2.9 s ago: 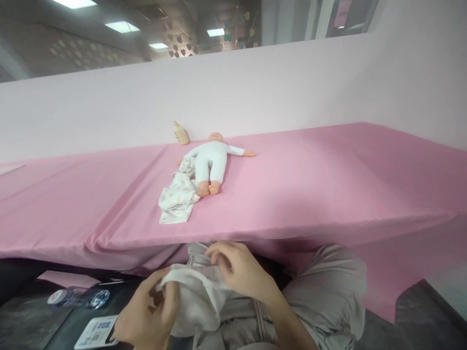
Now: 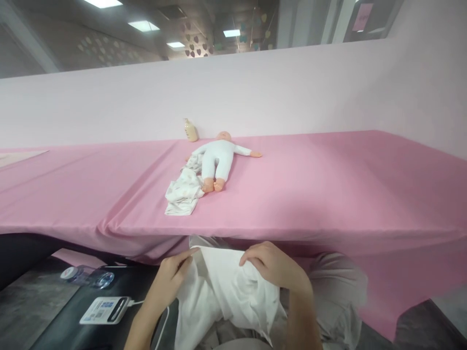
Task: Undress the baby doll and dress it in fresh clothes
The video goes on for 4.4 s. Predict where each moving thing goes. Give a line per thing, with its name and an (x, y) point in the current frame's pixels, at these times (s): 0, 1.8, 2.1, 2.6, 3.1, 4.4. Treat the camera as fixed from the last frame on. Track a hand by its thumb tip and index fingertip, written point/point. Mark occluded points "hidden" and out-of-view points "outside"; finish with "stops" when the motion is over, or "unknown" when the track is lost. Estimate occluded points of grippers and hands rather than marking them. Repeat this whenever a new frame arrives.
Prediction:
white baby garment with green print: (226, 290) (217, 301) (227, 268) (224, 300) (231, 282) (213, 300)
left hand: (191, 258)/(200, 251) (207, 275)/(205, 275) (216, 270)/(221, 267) (207, 298)/(208, 297) (212, 253)/(217, 244) (206, 251)/(191, 265)
right hand: (255, 257)/(240, 266) (224, 296)/(226, 289) (237, 294)/(228, 304) (235, 306)/(247, 305) (228, 254)/(225, 246) (217, 275)/(227, 254)

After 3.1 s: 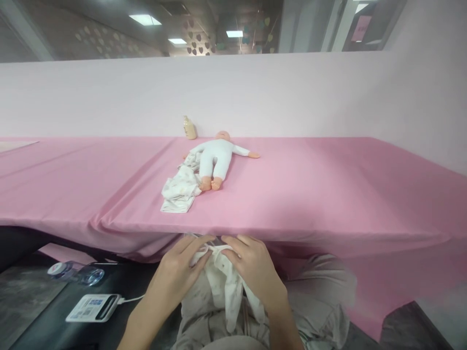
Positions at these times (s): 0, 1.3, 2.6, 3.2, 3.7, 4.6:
white baby garment with green print: (225, 280) (208, 296) (193, 259) (204, 279) (208, 289) (201, 304)
left hand: (207, 251)/(212, 242) (201, 249)/(186, 262) (172, 241)/(160, 253) (175, 252)/(161, 266) (190, 260)/(177, 270) (200, 227)/(192, 234)
right hand: (223, 252)/(220, 245) (212, 272)/(223, 252) (224, 255)/(216, 261) (235, 265)/(228, 265) (230, 265)/(225, 258) unknown

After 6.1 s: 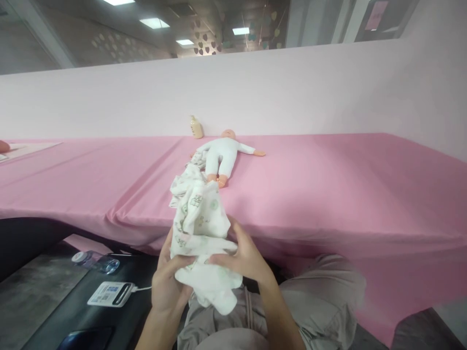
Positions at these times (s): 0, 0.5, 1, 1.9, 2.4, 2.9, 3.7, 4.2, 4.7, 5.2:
white baby garment with green print: (204, 245) (222, 273) (225, 243) (197, 164) (192, 149) (195, 159) stops
white baby shirt with yellow print: (184, 180) (184, 180) (184, 180) (184, 180) (184, 180) (184, 180) (184, 184) (185, 183) (223, 217) (358, 193)
folded baby pants with yellow print: (174, 202) (174, 202) (174, 202) (174, 202) (174, 202) (174, 202) (186, 203) (188, 192) (209, 229) (346, 213)
left hand: (197, 250)/(186, 216) (209, 276)/(221, 269) (220, 255)/(234, 247) unknown
right hand: (207, 262)/(215, 224) (224, 244)/(220, 234) (249, 223)/(234, 233) (235, 237)/(223, 220) (235, 232)/(225, 230) (245, 233)/(235, 233) (246, 228)/(237, 230) (249, 219)/(244, 223) (238, 228)/(242, 215) (360, 200)/(383, 195)

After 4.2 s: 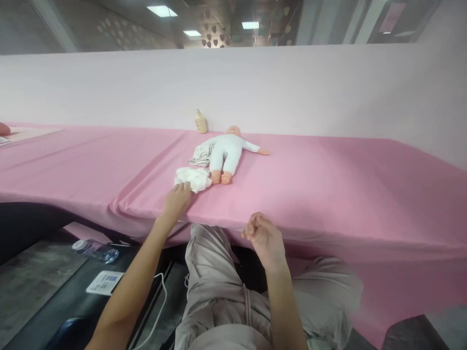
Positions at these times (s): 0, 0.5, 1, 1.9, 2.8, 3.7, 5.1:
white baby shirt with yellow print: (193, 178) (241, 216) (364, 198) (291, 200) (258, 267) (246, 282) (249, 285)
folded baby pants with yellow print: (195, 187) (218, 227) (350, 217) (352, 202) stops
left hand: (189, 192)/(189, 191) (232, 259)/(235, 247) (233, 271)/(246, 263) (228, 260)/(227, 231) (254, 278)/(262, 244) (248, 260)/(252, 250) (234, 252)/(237, 261)
right hand: (255, 218)/(250, 222) (245, 226)/(247, 213) (366, 205)/(388, 201) (308, 214)/(310, 190) (264, 290)/(256, 270) (252, 287)/(246, 298) (273, 269)/(281, 290)

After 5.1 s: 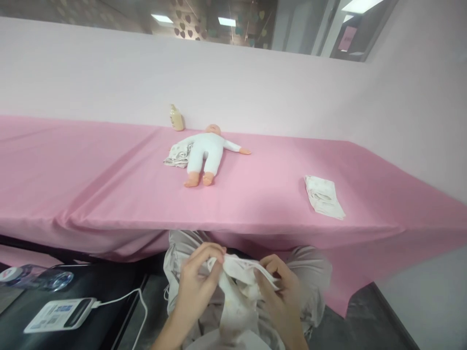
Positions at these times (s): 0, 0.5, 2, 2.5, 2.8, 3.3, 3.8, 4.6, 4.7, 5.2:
white baby shirt with yellow print: (239, 292) (239, 292) (258, 282) (278, 221) (270, 198) (261, 182) (256, 178) (259, 173) (259, 172) (257, 168)
baby doll with white body: (207, 149) (207, 149) (207, 149) (207, 149) (207, 149) (207, 149) (207, 149) (206, 150) (207, 151) (209, 129)
left hand: (219, 257)/(223, 266) (210, 258)/(220, 263) (184, 254)/(188, 249) (224, 168)/(225, 171) (239, 160)/(239, 164) (233, 154)/(232, 158) (229, 151)/(228, 151) (206, 137)/(197, 140) (205, 138)/(196, 141) (203, 120)/(185, 108)

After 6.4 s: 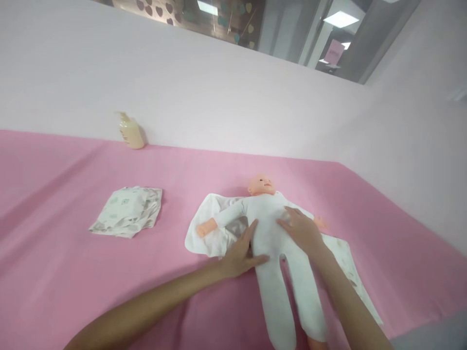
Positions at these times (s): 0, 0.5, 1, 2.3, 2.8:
white baby shirt with yellow print: (226, 226) (216, 227) hidden (230, 229) (233, 233)
left hand: (267, 259)/(256, 220) (260, 245)/(255, 236) unknown
right hand: (273, 219)/(277, 210) (230, 222)/(224, 212) (233, 211)/(232, 199) unknown

